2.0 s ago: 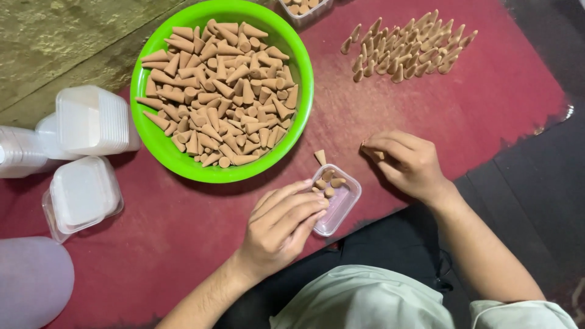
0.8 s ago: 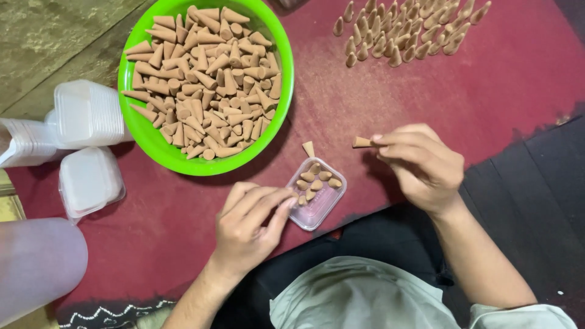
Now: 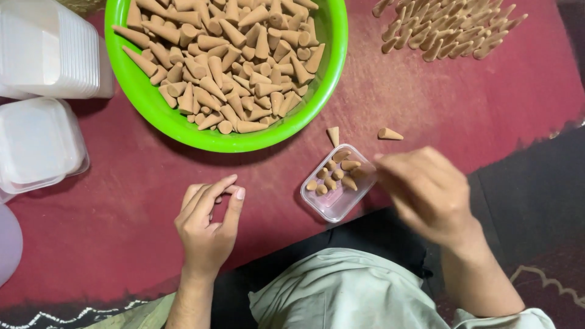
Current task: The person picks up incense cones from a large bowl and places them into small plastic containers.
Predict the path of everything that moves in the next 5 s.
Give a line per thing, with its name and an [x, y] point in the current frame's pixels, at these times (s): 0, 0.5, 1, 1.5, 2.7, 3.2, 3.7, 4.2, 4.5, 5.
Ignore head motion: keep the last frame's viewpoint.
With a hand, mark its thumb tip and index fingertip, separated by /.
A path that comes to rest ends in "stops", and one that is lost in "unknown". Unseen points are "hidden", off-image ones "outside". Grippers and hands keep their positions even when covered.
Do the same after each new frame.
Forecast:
tan incense cone: [390, 134] [390, 134] [339, 193] [340, 191] stops
tan incense cone: hidden hidden hidden hidden [222, 92] [330, 196] [336, 197] stops
left hand: [238, 190]/[237, 180] [236, 190]/[234, 180] [236, 190]/[233, 180] [234, 190]/[234, 183] [227, 104]/[228, 90] [333, 206]/[346, 200] [338, 203]/[342, 203] [357, 189]/[349, 182] [324, 173]/[324, 166] [298, 161]/[300, 159]
right hand: [379, 174]/[378, 161] [398, 142]/[399, 142] [354, 204]/[343, 199] [356, 200]/[339, 193] [407, 141]/[407, 142] [408, 141]/[409, 142] [407, 141]/[408, 141] stops

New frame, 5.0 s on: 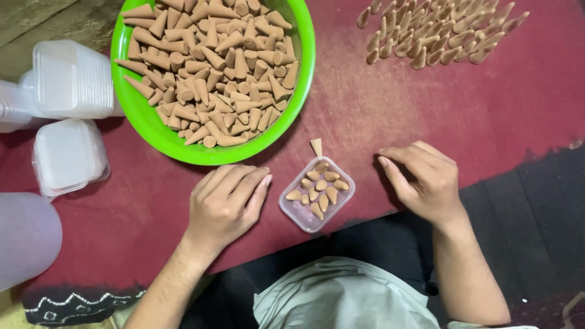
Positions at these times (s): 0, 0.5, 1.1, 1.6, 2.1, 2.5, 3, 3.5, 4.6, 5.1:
tan incense cone: [316, 146] [316, 146] [315, 145] [332, 164] [311, 171] stops
tan incense cone: hidden hidden hidden hidden hidden hidden hidden [386, 87] [318, 172] [319, 173]
left hand: [267, 175]/[269, 173] [266, 161]/[270, 161] [260, 162]/[262, 161] [261, 167]/[264, 166] [263, 169]/[266, 166] [263, 169]/[267, 166] [264, 166]/[268, 165] [261, 167]/[262, 163] [264, 172]/[269, 166] [266, 173]/[270, 167]
right hand: [381, 155]/[377, 155] [376, 155]/[372, 151] [304, 145]/[308, 141] [323, 174]/[320, 168] [308, 177]/[310, 178] [316, 177]/[313, 177] [408, 97]/[416, 72] [394, 85]/[397, 86] [322, 185]/[319, 182] [326, 182]/[316, 181]

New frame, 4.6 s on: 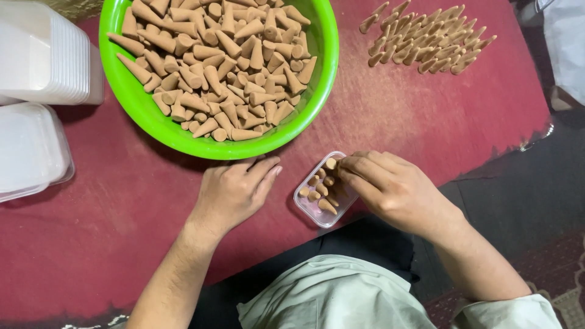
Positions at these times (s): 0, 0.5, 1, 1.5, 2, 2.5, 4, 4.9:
tan incense cone: hidden hidden [430, 67] [407, 93] [370, 173] [350, 175] stops
right hand: [348, 176]/[342, 174] [351, 173]/[342, 172] [434, 70]/[441, 57] [413, 95]/[416, 90] [393, 179]/[372, 169] [370, 192]/[361, 181] [415, 58]/[417, 40] [403, 63]/[407, 58]

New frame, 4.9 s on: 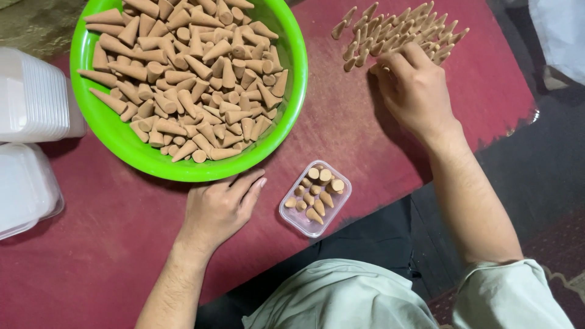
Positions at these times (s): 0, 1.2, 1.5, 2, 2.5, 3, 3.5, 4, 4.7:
tan incense cone: [377, 68] [338, 157] [327, 182] [289, 208] [290, 206] [291, 207] [291, 207] hidden hidden
tan incense cone: hidden [347, 132] [357, 133] [357, 133] [357, 133] [357, 133] [327, 188] [291, 196] [292, 196]
left hand: [261, 178]/[260, 170] [261, 180]/[266, 171] [261, 179]/[263, 170] [261, 185]/[265, 175] [261, 185]/[263, 176] [261, 185]/[266, 174] [262, 177]/[262, 168] [261, 185]/[264, 174] [264, 184]/[264, 182]
right hand: [377, 65]/[379, 61] [349, 135]/[352, 128] [335, 179]/[329, 182] [291, 215]/[284, 217] [304, 206]/[282, 210] [362, 144]/[367, 127] [341, 199]/[340, 185] [294, 198]/[290, 198] [304, 207]/[292, 202]

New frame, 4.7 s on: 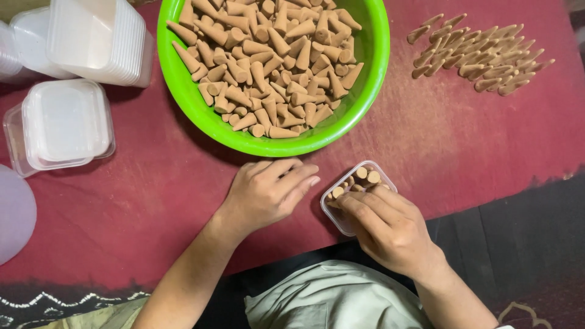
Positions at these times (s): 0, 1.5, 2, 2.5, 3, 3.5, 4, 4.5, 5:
tan incense cone: hidden hidden hidden hidden [506, 82] [444, 72] [423, 196] [381, 198] [359, 202]
left hand: [314, 174]/[313, 172] [341, 236]/[340, 207] [344, 244]/[344, 208] [336, 221]/[332, 190] [327, 200]/[323, 180] [325, 192]/[321, 176] [337, 233]/[346, 187] [337, 246]/[350, 185] [333, 245]/[345, 189]
right hand: [352, 205]/[341, 198] [377, 204]/[375, 203] [448, 155]/[449, 155] [504, 104]/[517, 90] [491, 87]/[503, 74] [441, 80]/[449, 85] [432, 187]/[439, 179] [382, 211]/[404, 184] [368, 205]/[366, 202]

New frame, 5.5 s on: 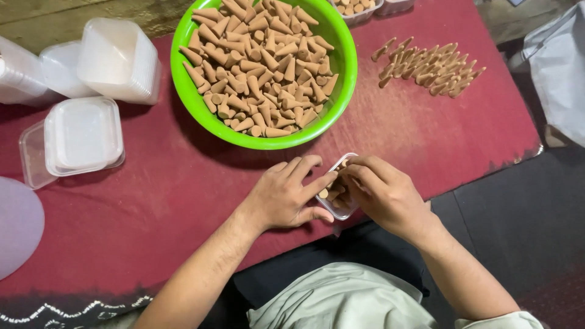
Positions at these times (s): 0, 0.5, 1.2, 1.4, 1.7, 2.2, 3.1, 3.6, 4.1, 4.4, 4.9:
tan incense cone: [324, 194] [324, 194] [327, 181] [329, 180] [330, 181] [329, 183] [329, 188] [328, 190] [327, 187] [330, 186] [337, 188]
tan incense cone: [342, 170] [339, 169] hidden hidden hidden hidden hidden hidden [335, 181] [336, 178] [340, 177]
left hand: [335, 223]/[337, 172] [337, 222]/[340, 172] [339, 214]/[331, 182] [340, 210]/[333, 175] [337, 206]/[328, 176] [338, 213]/[321, 179] [338, 214]/[322, 185] [340, 216]/[332, 194] [338, 207]/[326, 189] [342, 209]/[331, 186] [344, 208]/[334, 182]
right hand: [346, 175]/[344, 172] [343, 172]/[342, 172] [348, 196]/[349, 184] [348, 198]/[337, 189] [341, 191]/[333, 186] [343, 205]/[336, 199] [327, 179]/[327, 179] [343, 200]/[339, 194] [340, 192]/[336, 180] [341, 189]/[337, 178] [351, 204]/[350, 202]

